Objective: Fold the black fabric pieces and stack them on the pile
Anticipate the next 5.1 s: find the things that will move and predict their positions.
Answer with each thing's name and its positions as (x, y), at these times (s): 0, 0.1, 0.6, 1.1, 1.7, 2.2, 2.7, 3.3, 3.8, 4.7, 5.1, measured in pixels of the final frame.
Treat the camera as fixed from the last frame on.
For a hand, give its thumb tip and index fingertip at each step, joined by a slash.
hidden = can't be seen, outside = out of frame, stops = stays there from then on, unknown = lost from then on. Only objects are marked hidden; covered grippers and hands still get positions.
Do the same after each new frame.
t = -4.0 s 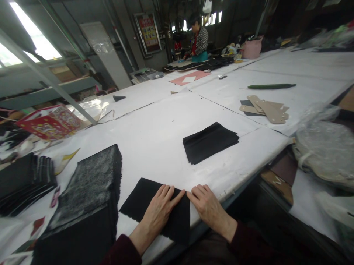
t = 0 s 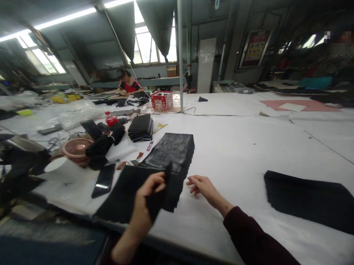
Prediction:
black fabric piece: (136, 195) (181, 203) (228, 227) (226, 221) (224, 220) (224, 217) (224, 214) (222, 212) (225, 220) (227, 224) (227, 228)
left hand: (170, 188)/(175, 188) (206, 207)/(209, 209) (212, 194)/(216, 193) (208, 190)/(212, 190) (209, 190)/(213, 189) (207, 189)/(216, 182) (206, 189)/(214, 182) (208, 187)/(212, 179) (207, 189)/(215, 182) (208, 193)/(222, 186) (213, 196)/(224, 191)
right hand: (191, 177)/(186, 181) (204, 177)/(198, 185) (221, 190)/(218, 192) (221, 193)/(215, 184) (221, 188)/(217, 187) (221, 193)/(215, 185) (220, 194)/(214, 185) (220, 194)/(214, 185) (221, 193)/(216, 185) (229, 199)/(222, 192) (235, 205)/(228, 198)

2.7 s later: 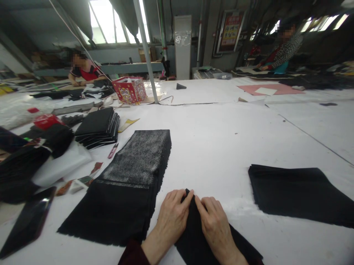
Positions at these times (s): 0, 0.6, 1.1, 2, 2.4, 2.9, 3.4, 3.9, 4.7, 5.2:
black fabric piece: (207, 237) (204, 235) (213, 258) outside outside outside outside outside outside outside
left hand: (184, 204)/(195, 192) (186, 201)/(191, 188) (185, 205)/(195, 193) (188, 210)/(204, 198) (194, 213)/(207, 203) (198, 219)/(218, 214) (208, 228)/(228, 223) (217, 236)/(236, 231) (224, 246)/(253, 244) (222, 245)/(259, 249)
right hand: (202, 209)/(195, 197) (202, 208)/(194, 197) (203, 208)/(196, 198) (212, 215)/(204, 206) (220, 222)/(212, 212) (233, 234)/(223, 223) (243, 245)/(233, 233) (253, 255)/(242, 241) outside/(259, 255) outside

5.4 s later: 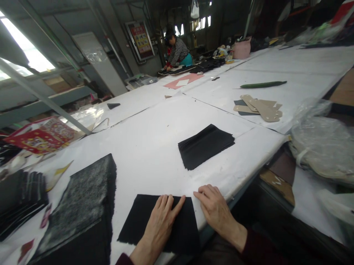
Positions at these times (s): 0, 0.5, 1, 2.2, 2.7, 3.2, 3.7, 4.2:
black fabric piece: (161, 223) (169, 220) (188, 191) (205, 145) stops
black fabric piece: (75, 247) (75, 247) hidden outside outside outside (114, 247) (148, 225)
left hand: (167, 212)/(185, 195) (149, 204)/(157, 196) (173, 183)/(176, 180) (84, 243)/(90, 243) (78, 248)/(84, 244) unknown
right hand: (202, 199)/(192, 195) (189, 204)/(184, 200) (199, 179)/(189, 173) (167, 169)/(166, 163) (100, 235)/(94, 244) (97, 232)/(94, 241) (100, 216)/(104, 222) (148, 193)/(152, 193)

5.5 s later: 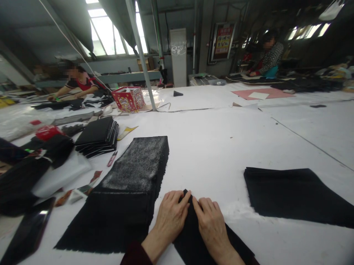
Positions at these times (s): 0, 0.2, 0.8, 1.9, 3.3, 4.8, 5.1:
black fabric piece: (202, 237) (202, 237) (202, 237) (203, 244) (197, 242) (193, 240) (192, 241)
left hand: (186, 204)/(192, 192) (186, 204)/(191, 192) (185, 203)/(188, 190) (187, 211)/(201, 202) (200, 222)/(219, 216) (211, 239)/(245, 241) (210, 238)/(246, 243)
right hand: (200, 208)/(192, 198) (199, 208)/(192, 198) (199, 208)/(192, 199) (212, 219)/(204, 209) (240, 248)/(230, 234) outside/(253, 250) outside/(254, 251)

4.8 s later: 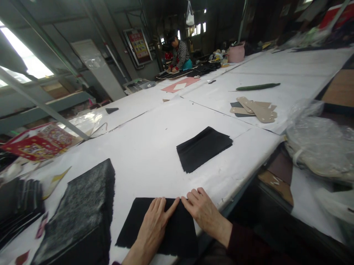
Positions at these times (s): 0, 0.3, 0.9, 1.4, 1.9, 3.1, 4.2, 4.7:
black fabric piece: (160, 226) (161, 226) (161, 225) (173, 214) (183, 205) (199, 150) stops
black fabric piece: (75, 249) (75, 249) (75, 249) hidden hidden hidden outside outside

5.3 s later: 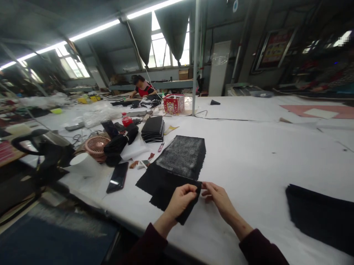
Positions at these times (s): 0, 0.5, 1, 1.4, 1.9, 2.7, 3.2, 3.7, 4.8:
black fabric piece: (174, 196) (249, 246) (249, 246) (249, 246) (249, 246) (249, 246) (249, 246) (249, 246) (247, 242)
left hand: (197, 196)/(197, 195) (236, 222)/(234, 197) (230, 227)/(224, 188) (237, 241)/(227, 189) (256, 257)/(231, 191) (260, 261)/(242, 204) outside/(274, 234) (236, 255)/(274, 251) (231, 250)/(256, 237)
right hand: (206, 183)/(200, 185) (265, 214)/(262, 210) (266, 232)/(261, 221) (262, 241)/(255, 228) outside/(254, 260) outside/(256, 264) (275, 258)/(262, 250) (264, 257)/(254, 244) outside/(253, 239)

